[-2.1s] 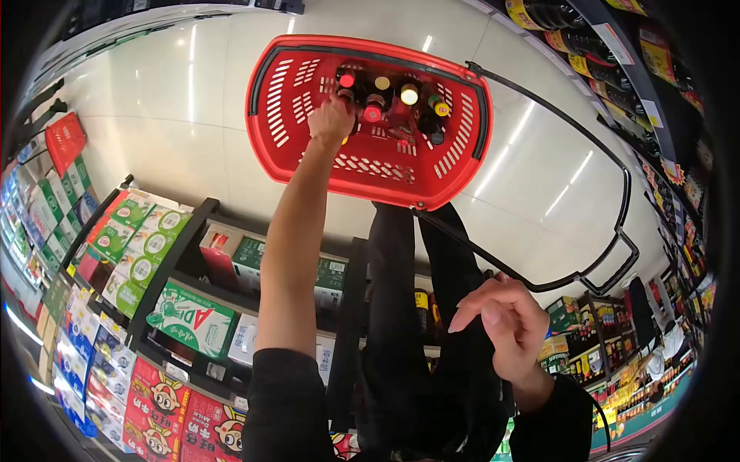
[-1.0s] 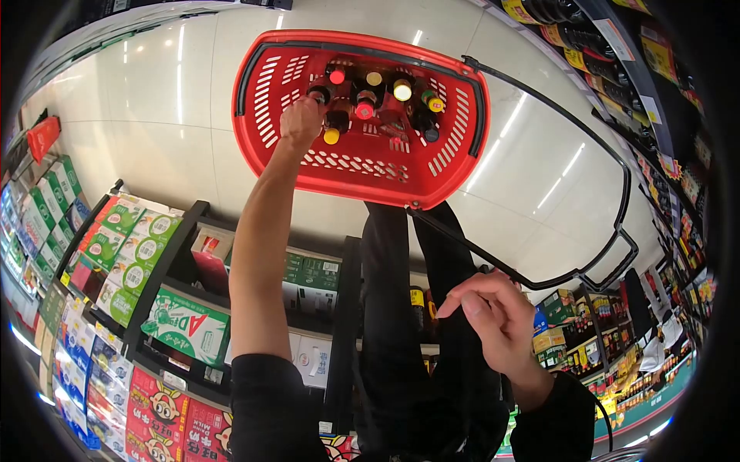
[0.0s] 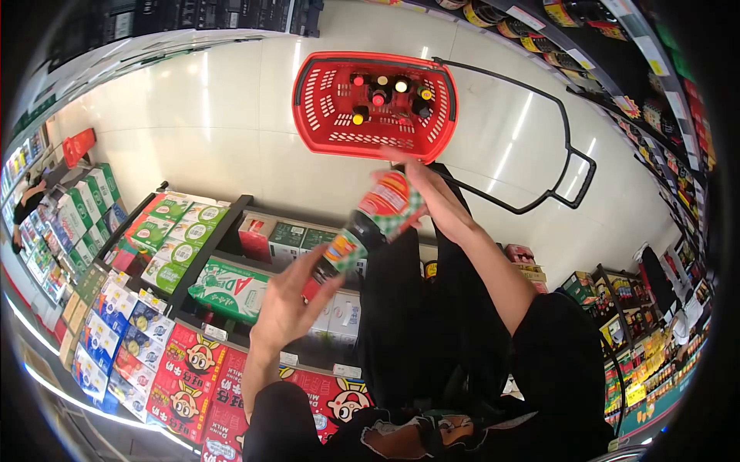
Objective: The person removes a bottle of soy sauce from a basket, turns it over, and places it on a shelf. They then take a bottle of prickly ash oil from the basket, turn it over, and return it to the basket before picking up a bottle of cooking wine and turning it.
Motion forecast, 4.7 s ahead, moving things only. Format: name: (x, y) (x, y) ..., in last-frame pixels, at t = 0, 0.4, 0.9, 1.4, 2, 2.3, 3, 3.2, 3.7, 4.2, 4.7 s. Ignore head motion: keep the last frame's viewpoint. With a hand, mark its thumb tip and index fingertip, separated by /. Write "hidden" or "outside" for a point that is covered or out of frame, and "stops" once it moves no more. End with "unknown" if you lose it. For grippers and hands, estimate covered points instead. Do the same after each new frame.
soy sauce bottle with red cap and green checked label: (368, 228) (376, 291) (344, 386) (423, 393) (598, 377) (632, 368) (694, 296) (696, 286) (698, 270) hidden hidden
left hand: (336, 281)/(323, 248) (284, 382)/(300, 324) outside unknown
right hand: (411, 162)/(388, 157) (485, 269)/(446, 233) outside/(446, 401) (472, 451)/(464, 375) (578, 426)/(599, 386) (607, 414)/(625, 378) (689, 324)/(686, 312) (697, 294)/(700, 284) (702, 272)/(702, 266) unknown

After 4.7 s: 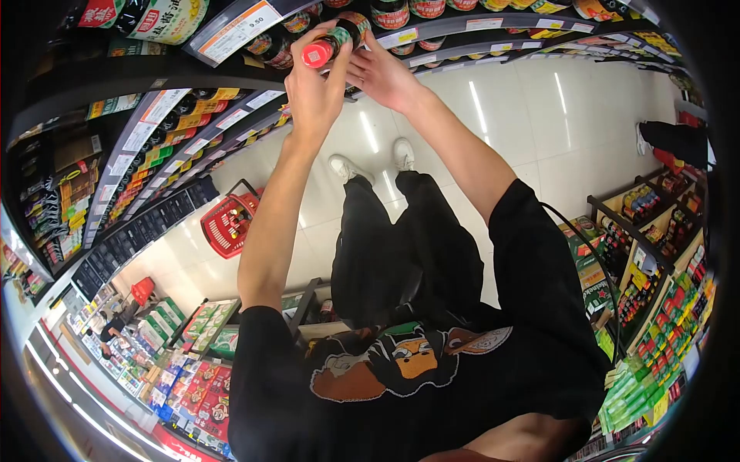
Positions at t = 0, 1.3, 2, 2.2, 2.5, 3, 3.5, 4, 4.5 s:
soy sauce bottle with red cap and green checked label: (341, 38) (346, 18) (356, 21) (355, 19) (355, 19) (349, 23) stops
left hand: (348, 48)/(324, 31) (346, 11)/(329, 9) outside outside outside (322, 51)/(293, 48) (314, 19)/(289, 31) (328, 32)/(292, 40) (356, 222)/(364, 221)
right hand: (369, 33)/(354, 51) (369, 24)/(347, 38) (381, 29)/(360, 36) (374, 24)/(355, 34) (371, 26)/(354, 32) (362, 34)/(353, 37) (365, 21)/(346, 35) (372, 26)/(356, 42) (359, 148)/(349, 160)

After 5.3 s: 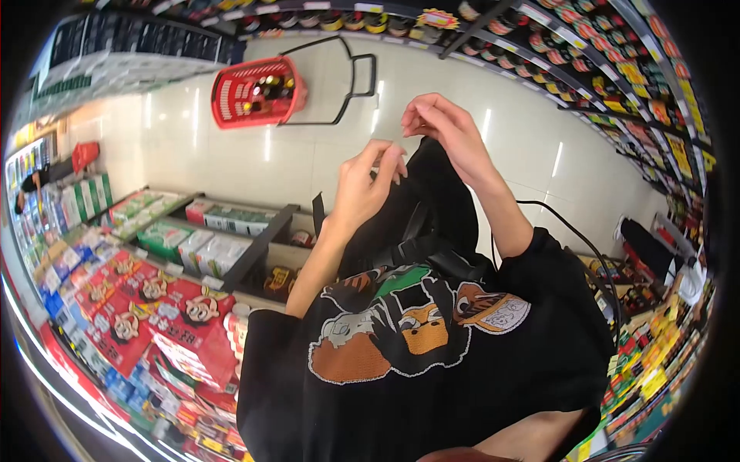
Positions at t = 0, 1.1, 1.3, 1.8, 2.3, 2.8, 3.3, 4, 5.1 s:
yellow prickly ash oil bottle with red cap: hidden (253, 85) (253, 85) (253, 85) (253, 85) (253, 85) (260, 86) (247, 89) (220, 96)
left hand: (392, 151)/(398, 154) (207, 114)/(212, 114) (214, 112)/(217, 112) (231, 110)/(234, 108) (263, 90)/(255, 90) (250, 74)/(244, 83) (259, 81)/(260, 88) (245, 89)/(246, 91) (181, 85)/(200, 95)
right hand: (425, 107)/(410, 116) (196, 79)/(197, 89) (196, 81)/(196, 89) (199, 102)/(200, 105) (232, 94)/(231, 99) (241, 92)/(240, 95) (244, 95)/(243, 99) (242, 97)/(242, 101) (213, 112)/(219, 98)

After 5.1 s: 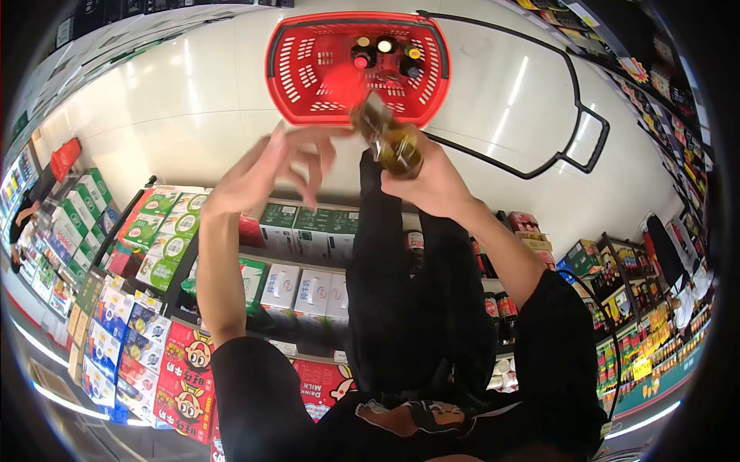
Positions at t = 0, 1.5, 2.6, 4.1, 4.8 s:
yellow prickly ash oil bottle with red cap: (383, 131) (486, 434) hidden hidden hidden
left hand: (288, 125)/(343, 141) (492, 456)/(500, 408) unknown
right hand: (382, 182)/(382, 138) (475, 457)/(449, 431) outside unknown

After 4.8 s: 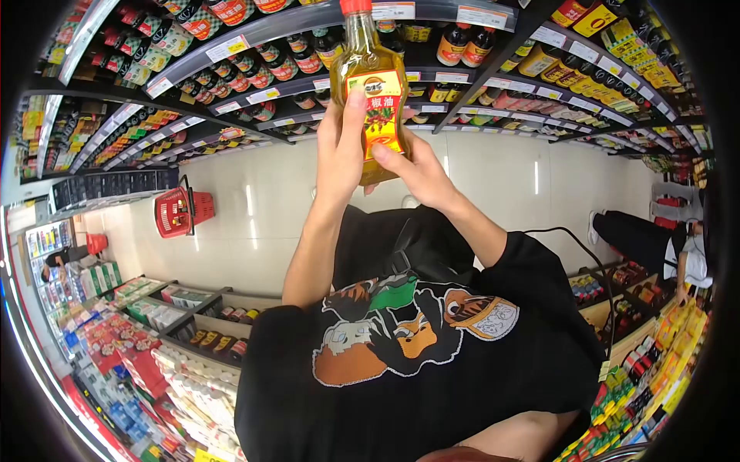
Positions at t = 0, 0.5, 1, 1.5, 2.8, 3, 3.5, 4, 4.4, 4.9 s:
yellow prickly ash oil bottle with red cap: (370, 102) (455, 158) (486, 257) (507, 298) (434, 235) (374, 244) (218, 269) (157, 266) (123, 262) (106, 250)
left hand: (355, 91)/(375, 89) (457, 158)/(465, 140) (479, 274)/(491, 235) (528, 312)/(521, 286) (435, 230)/(438, 215) (376, 242)/(377, 226) (216, 266)/(223, 254) (164, 266)/(167, 258) (128, 261)/(132, 255) (110, 252)/(112, 243)
right hand: (377, 149)/(362, 131) (461, 208)/(440, 181) (495, 292)/(475, 269) (514, 334)/(498, 298) (470, 267)/(450, 233) (417, 269)/(407, 235) (239, 275)/(224, 236) (143, 264)/(146, 263) (110, 258)/(114, 263) (98, 250)/(101, 252)

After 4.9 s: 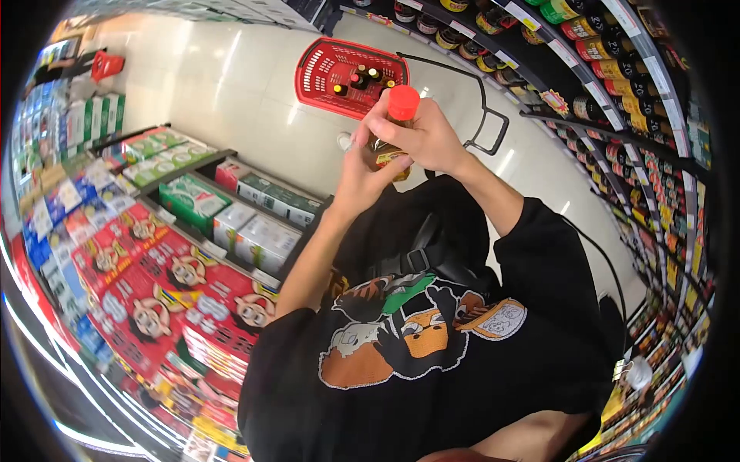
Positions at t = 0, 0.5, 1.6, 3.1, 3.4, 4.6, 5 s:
yellow prickly ash oil bottle with red cap: (393, 139) (293, 107) (351, 92) (336, 74) (337, 72) (334, 73) hidden
cooking wine bottle with tan cap: (362, 69) (362, 69) (362, 69) (362, 69) (362, 69) (359, 69) (347, 62)
left hand: (408, 156)/(387, 118) (307, 130)/(304, 105) (335, 64)/(338, 60) (335, 80)/(328, 81) (333, 77)/(328, 77) (361, 66)/(353, 68) (347, 62)/(340, 64)
right hand: (373, 125)/(367, 133) (273, 111)/(276, 93) (378, 76)/(370, 82) (374, 67)/(367, 72) (372, 63)/(364, 67) (371, 71)/(365, 75) (364, 76)/(358, 78)

